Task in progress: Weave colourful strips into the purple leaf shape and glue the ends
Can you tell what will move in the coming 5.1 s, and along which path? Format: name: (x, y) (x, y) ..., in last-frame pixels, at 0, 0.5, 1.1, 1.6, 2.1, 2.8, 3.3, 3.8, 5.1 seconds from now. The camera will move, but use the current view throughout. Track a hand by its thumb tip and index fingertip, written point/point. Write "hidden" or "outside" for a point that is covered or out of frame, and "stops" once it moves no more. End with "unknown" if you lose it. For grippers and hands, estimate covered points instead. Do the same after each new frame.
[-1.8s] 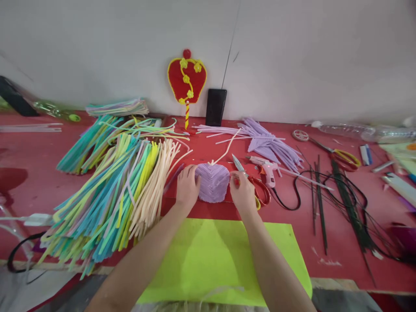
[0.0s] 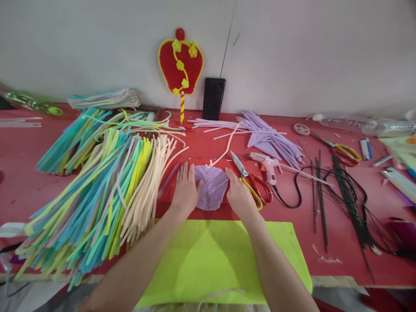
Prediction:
purple woven leaf: (210, 187) (209, 188) (208, 187) (210, 192) (208, 195) (213, 192) (214, 192) (211, 194) (211, 198)
bent cream pipe cleaner: (229, 145) (229, 145) (229, 145) (229, 145) (229, 145) (227, 144) (219, 146) (219, 150) (227, 136)
yellow-handled scissors with silver blades: (246, 179) (246, 179) (246, 179) (246, 179) (246, 179) (246, 179) (246, 179) (246, 179) (263, 168)
left hand: (200, 180)/(194, 165) (201, 179)/(194, 164) (203, 179)/(200, 163) (204, 180)/(199, 163) (204, 183)/(200, 166) (217, 199)/(211, 179) (217, 199)/(210, 179) (206, 181)/(208, 181) (205, 162)/(209, 166)
right hand: (233, 187)/(225, 169) (220, 174)/(222, 162) (213, 172)/(220, 159) (214, 173)/(221, 161) (225, 176)/(223, 166) (220, 164)/(215, 165) (217, 172)/(209, 174) (218, 178)/(206, 176) (245, 166)/(248, 173)

